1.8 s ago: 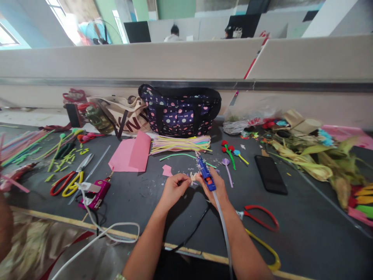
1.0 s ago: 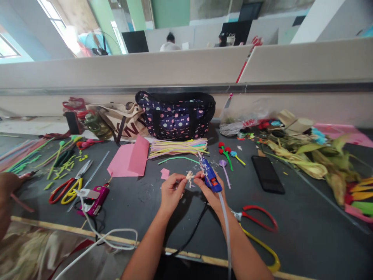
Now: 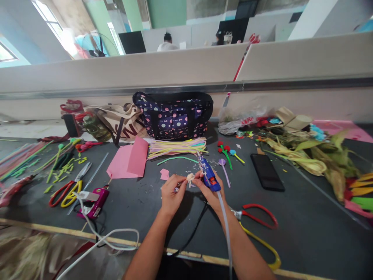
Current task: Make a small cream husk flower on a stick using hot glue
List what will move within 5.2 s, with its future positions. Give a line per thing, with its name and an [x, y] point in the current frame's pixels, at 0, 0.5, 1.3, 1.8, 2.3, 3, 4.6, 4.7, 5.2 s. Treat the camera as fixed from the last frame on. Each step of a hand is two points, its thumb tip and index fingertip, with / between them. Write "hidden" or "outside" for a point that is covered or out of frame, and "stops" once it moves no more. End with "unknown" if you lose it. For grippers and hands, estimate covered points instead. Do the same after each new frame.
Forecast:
blue hot glue gun: [210, 176] [214, 172] [210, 172] [211, 173] [213, 172] [201, 180] [186, 175] [187, 175] [183, 176]
cream husk flower on a stick: [189, 179] [176, 172] [187, 176] [188, 179] [188, 178] [176, 184] [168, 181] stops
long translucent glue stick: [227, 232] [230, 228] [229, 228] [229, 229] [230, 228] [218, 231] [184, 259] stops
left hand: [186, 182]/[188, 182] [178, 175]/[178, 168] [187, 180]/[184, 184] [188, 181]/[187, 186] [188, 180]/[186, 184] [176, 172]/[178, 174] [182, 180]/[181, 176] [184, 182]/[182, 176] [183, 178]/[180, 173]
right hand: [194, 180]/[199, 177] [198, 174]/[203, 175] [195, 176]/[198, 176] [195, 177]/[199, 177] [197, 175]/[200, 175] [190, 184]/[190, 187] unknown

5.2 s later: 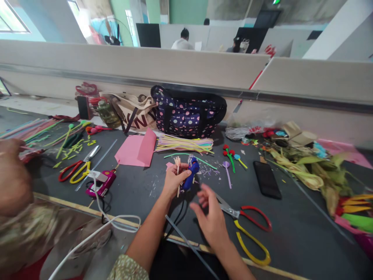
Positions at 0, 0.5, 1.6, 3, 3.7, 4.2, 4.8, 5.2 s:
cream husk flower on a stick: [178, 171] [178, 172] [184, 168] [186, 170] [183, 169] [186, 171] [188, 175] [188, 175]
long translucent glue stick: [189, 244] [202, 226] [227, 230] [229, 209] [228, 196] [229, 196] [235, 200] [234, 199]
left hand: [192, 172]/[188, 167] [190, 171]/[186, 166] [195, 181]/[189, 165] [195, 180]/[188, 166] [194, 175]/[185, 165] [196, 177]/[190, 168] [198, 179]/[193, 180] [198, 179]/[191, 182]
right hand: [192, 205]/[201, 189] [201, 226]/[195, 213] [212, 193]/[207, 195] [214, 189]/[211, 193] [210, 176]/[205, 176] [211, 178]/[207, 179] [211, 179]/[208, 185] [210, 179]/[208, 185]

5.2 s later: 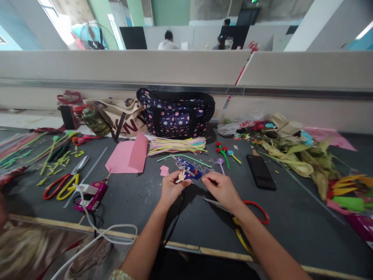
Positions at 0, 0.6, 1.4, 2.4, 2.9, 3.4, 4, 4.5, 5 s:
blue hot glue gun: [191, 170] [193, 171] [193, 173] [179, 173] [183, 172] [190, 174] stops
cream husk flower on a stick: [181, 177] [183, 180] [182, 179] [144, 182] [152, 176] [160, 172] stops
long translucent glue stick: [228, 198] [230, 200] [236, 203] [237, 175] [229, 175] [226, 176] stops
left hand: [191, 180]/[185, 184] [192, 182]/[185, 185] [195, 182]/[187, 184] [144, 172]/[144, 174] [151, 167]/[151, 169] [163, 169]/[163, 172] stops
right hand: [204, 179]/[203, 185] [203, 179]/[202, 187] [197, 191]/[194, 184] [176, 175]/[179, 179] [180, 172]/[182, 175] [187, 173]/[187, 175] stops

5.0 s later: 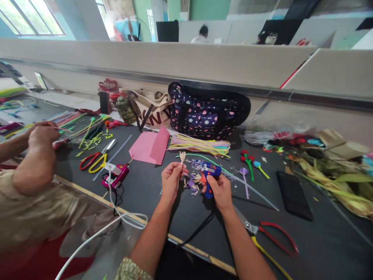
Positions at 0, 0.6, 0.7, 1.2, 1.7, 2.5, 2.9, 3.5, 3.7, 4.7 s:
blue hot glue gun: [210, 176] [205, 173] [203, 174] [197, 180] [198, 179] [199, 174] stops
cream husk flower on a stick: [181, 165] [172, 168] [171, 168] [173, 169] [174, 169] [179, 171] [190, 177] [190, 177] [191, 176] [200, 185]
long translucent glue stick: [252, 188] [250, 191] [248, 190] [245, 201] [245, 197] stops
left hand: [182, 164]/[183, 167] [172, 162]/[170, 161] [171, 162]/[170, 162] [172, 162]/[171, 162] [174, 162]/[173, 162] [179, 163]/[178, 163] [192, 169]/[191, 169] [192, 169]/[191, 170] [192, 169]/[191, 170] [206, 182]/[204, 182]
right hand: [207, 175]/[206, 177] [203, 173]/[202, 175] [201, 174]/[201, 174] [196, 180]/[197, 181] [201, 176]/[202, 185] [206, 182]/[203, 183] [208, 186]/[203, 186] [204, 183]/[202, 183] [204, 185]/[203, 186] [214, 171]/[211, 172]

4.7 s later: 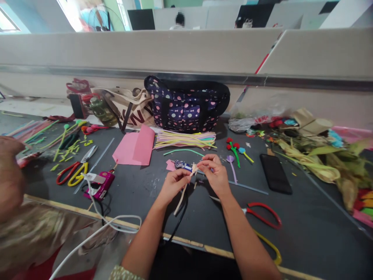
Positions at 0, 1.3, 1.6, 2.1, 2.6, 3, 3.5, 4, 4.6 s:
cream husk flower on a stick: [188, 180] [188, 182] [189, 180] [187, 176] [189, 176] [191, 177] [191, 175] [175, 170] [173, 168]
left hand: [193, 177]/[192, 176] [193, 179]/[193, 177] [193, 177]/[192, 177] [189, 175]/[189, 175] [190, 176]/[190, 176] [193, 178]/[193, 179] [192, 176]/[191, 176] [177, 165]/[177, 165] [176, 166]/[176, 167]
right hand: [200, 165]/[197, 166] [198, 167]/[196, 166] [204, 164]/[202, 161] [205, 165]/[203, 165] [203, 168]/[200, 164] [199, 169]/[199, 169] [203, 166]/[200, 164] [199, 179]/[196, 181] [199, 177]/[197, 179]

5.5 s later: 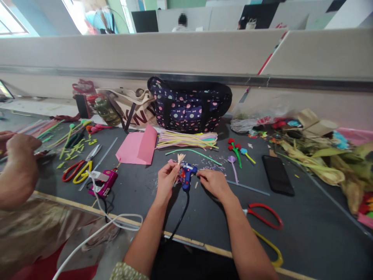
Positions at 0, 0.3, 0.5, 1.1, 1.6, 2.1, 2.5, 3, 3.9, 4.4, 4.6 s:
cream husk flower on a stick: [178, 167] [177, 172] [177, 172] [178, 173] [180, 168] [180, 168] [181, 175] [181, 175] [180, 176] [185, 174] [190, 174]
left hand: [181, 165]/[180, 169] [180, 166]/[180, 169] [180, 166]/[180, 169] [182, 167]/[181, 169] [183, 168]/[182, 170] [182, 169]/[182, 171] [185, 168]/[182, 171] [185, 169]/[183, 171] [184, 168]/[182, 171] [187, 166]/[185, 169] [193, 166]/[190, 167]
right hand: [202, 177]/[197, 177] [202, 178]/[198, 177] [203, 177]/[197, 175] [202, 177]/[203, 178] [204, 176]/[205, 178] [208, 171]/[205, 173] [210, 171]/[207, 172] [205, 169]/[204, 172] [209, 163]/[211, 163] unknown

